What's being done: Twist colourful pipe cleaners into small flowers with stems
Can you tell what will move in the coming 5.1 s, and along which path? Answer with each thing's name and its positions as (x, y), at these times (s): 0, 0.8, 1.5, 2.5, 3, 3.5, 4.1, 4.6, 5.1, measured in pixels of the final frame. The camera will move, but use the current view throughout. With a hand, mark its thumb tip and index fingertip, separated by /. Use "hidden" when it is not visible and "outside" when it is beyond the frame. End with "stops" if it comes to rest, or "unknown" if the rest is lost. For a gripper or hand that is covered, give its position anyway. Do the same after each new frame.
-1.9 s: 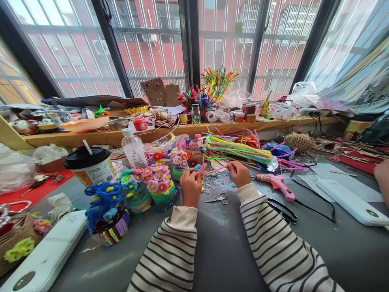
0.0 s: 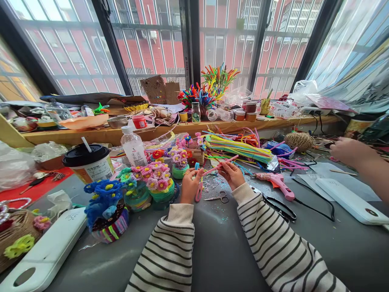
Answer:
pink pipe cleaner: (218, 167) (217, 170) (208, 170) (206, 171) (206, 172) (206, 172) (206, 172) (206, 171) (207, 175)
folded light blue pipe cleaner: (196, 166) (195, 166) (193, 165) (192, 165) (192, 164) (191, 164) (191, 164) (187, 164) (198, 168)
left hand: (203, 170)/(205, 174) (204, 172)/(203, 174) (202, 171)/(201, 172) (201, 172)/(201, 172) (200, 171)/(201, 172) (199, 170)/(199, 172) (198, 170)/(198, 173) (196, 169)/(195, 167) (206, 176)/(206, 174)
right hand: (223, 164)/(222, 165) (225, 163)/(221, 162) (214, 173)/(209, 171) (208, 182)/(208, 171) (211, 177)/(209, 173) (211, 177)/(212, 175) (210, 178)/(211, 175) (212, 175)/(214, 173) (213, 173)/(214, 172)

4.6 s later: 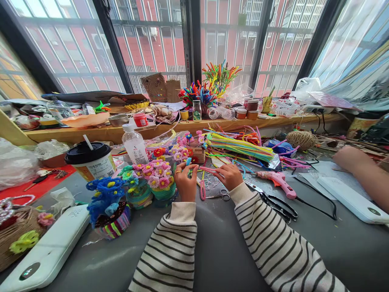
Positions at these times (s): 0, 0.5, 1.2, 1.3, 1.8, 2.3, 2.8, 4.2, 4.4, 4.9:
pink pipe cleaner: (207, 169) (208, 173) (200, 163) (200, 163) (199, 164) (201, 166) (207, 167) (213, 179) (215, 184) (220, 181)
pink pipe cleaner: (202, 190) (202, 190) (203, 191) (202, 191) (210, 177) (212, 180) (202, 213) stops
folded light blue pipe cleaner: (188, 162) (199, 166) (190, 162) (190, 162) (190, 163) (193, 163) (200, 167) (206, 170) (210, 171) (214, 169)
left hand: (198, 167)/(196, 165) (207, 174)/(208, 172) (198, 170)/(196, 167) (198, 169)/(197, 168) (198, 169)/(197, 167) (200, 169)/(198, 168) (205, 171)/(204, 170) (205, 172)/(205, 170) (209, 173)/(208, 172) (211, 174)/(210, 173)
right hand: (213, 173)/(215, 172) (215, 171)/(215, 170) (202, 204)/(205, 196) (202, 204)/(204, 198) (211, 180)/(212, 181) (217, 167)/(217, 173) (212, 173)/(212, 171) (214, 170)/(211, 170) (211, 174)/(211, 172) (218, 166)/(220, 172)

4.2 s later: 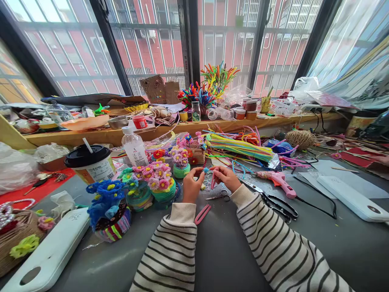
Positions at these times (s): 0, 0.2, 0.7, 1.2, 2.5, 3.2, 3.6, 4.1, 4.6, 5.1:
pink pipe cleaner: (213, 180) (215, 185) (219, 181) (223, 188) (223, 188) (211, 182) (212, 183) (210, 179) (202, 171) (205, 172)
pink pipe cleaner: (202, 214) (202, 214) (202, 214) (202, 214) (202, 214) (202, 214) (202, 214) (202, 214) (203, 213) (209, 178)
folded light blue pipe cleaner: (205, 170) (210, 172) (214, 170) (205, 171) (195, 166) (210, 174) (210, 175) (208, 173) (199, 169) (203, 170)
left hand: (204, 173)/(205, 170) (208, 174)/(207, 173) (210, 175)/(210, 174) (199, 169)/(199, 171) (196, 168)/(190, 161) (212, 176)/(209, 167) (213, 179)/(209, 168) (212, 177)/(205, 164) (203, 171)/(192, 160) (205, 171)/(198, 159)
right hand: (214, 171)/(210, 171) (211, 174)/(211, 173) (218, 167)/(219, 173) (214, 176)/(216, 181) (218, 174)/(213, 176) (215, 176)/(217, 174) (214, 174)/(214, 172) (213, 175)/(212, 168) (207, 212)/(203, 208) (209, 180)/(210, 181)

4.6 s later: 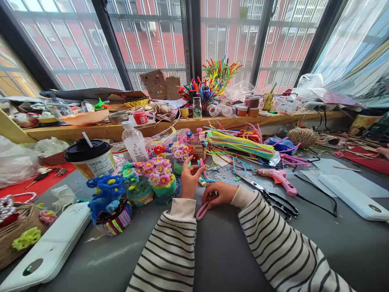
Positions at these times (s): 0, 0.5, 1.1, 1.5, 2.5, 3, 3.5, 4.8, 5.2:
pink pipe cleaner: (202, 168) (206, 169) (210, 173) (212, 178) (213, 177) (213, 177) (213, 177) (213, 171) (213, 170)
pink pipe cleaner: (204, 209) (210, 174) (211, 176) (212, 180) (213, 179) (214, 178) (214, 178) (214, 171) (214, 171)
folded light blue pipe cleaner: (200, 165) (204, 167) (209, 173) (212, 179) (209, 177) (213, 177) (213, 177) (213, 171) (212, 170)
left hand: (204, 167)/(193, 156) (206, 167)/(199, 156) (209, 169)/(211, 171) (212, 172)/(214, 175) (206, 168)/(205, 167) (212, 172)/(212, 171) (213, 172)/(212, 172) (216, 176)/(218, 174) (216, 177)/(216, 173)
right hand: (207, 209)/(204, 205) (210, 176)/(210, 178) (211, 175)/(210, 179) (217, 169)/(212, 163) (214, 171)/(213, 169) (216, 169)/(214, 168) stops

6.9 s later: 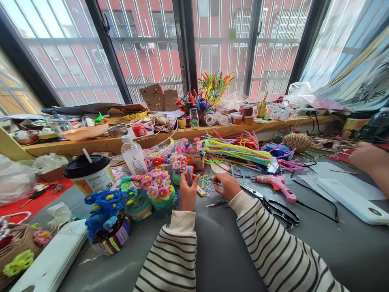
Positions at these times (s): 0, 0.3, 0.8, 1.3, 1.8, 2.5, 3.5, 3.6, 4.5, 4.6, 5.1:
pink pipe cleaner: (190, 175) (190, 175) (178, 177) (180, 176) (195, 174) (209, 178) (206, 180) (206, 180) (205, 178) (204, 177) (201, 177)
pink pipe cleaner: (191, 176) (192, 176) (180, 177) (181, 177) (196, 174) (210, 178) (207, 180) (206, 180) (205, 178) (205, 177) (202, 177)
folded light blue pipe cleaner: (190, 175) (190, 176) (178, 177) (180, 177) (194, 174) (209, 178) (205, 180) (205, 180) (203, 178) stops
straight light blue pipe cleaner: (208, 180) (205, 181) (204, 178) (210, 174) (229, 175) (229, 175) (224, 178) (224, 178) (223, 176) (223, 176) (217, 175)
left hand: (198, 176)/(194, 177) (200, 176)/(194, 178) (188, 175)/(182, 179) (191, 174)/(184, 178) (200, 176)/(199, 175) (211, 182)/(212, 180) stops
right hand: (215, 185)/(213, 182) (208, 184)/(208, 184) (219, 178)/(217, 178) (211, 182)/(209, 178) (215, 175)/(215, 175) (217, 174)/(218, 174) (213, 178)/(214, 178) (213, 178)/(215, 178) (214, 176)/(216, 176) stops

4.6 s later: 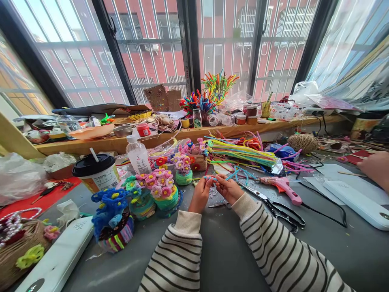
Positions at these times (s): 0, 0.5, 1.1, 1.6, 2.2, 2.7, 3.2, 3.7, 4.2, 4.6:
straight light blue pipe cleaner: (227, 177) (221, 175) hidden hidden hidden hidden hidden (215, 183) stops
left hand: (212, 180)/(215, 179) (206, 179)/(208, 182) (207, 180)/(210, 186) (207, 179)/(208, 186) (209, 183)/(209, 188) (211, 185)/(213, 187) (213, 186)/(213, 185) (211, 183)/(211, 188) (211, 182)/(212, 183) (212, 185)/(214, 187)
right hand: (217, 177)/(219, 176) (217, 175)/(218, 179) (212, 183)/(210, 183) (211, 184)/(212, 188) (213, 188)/(204, 180) (213, 186)/(209, 181) (215, 184)/(213, 185) (215, 186)/(214, 183) (218, 183)/(218, 184) (218, 183)/(216, 189)

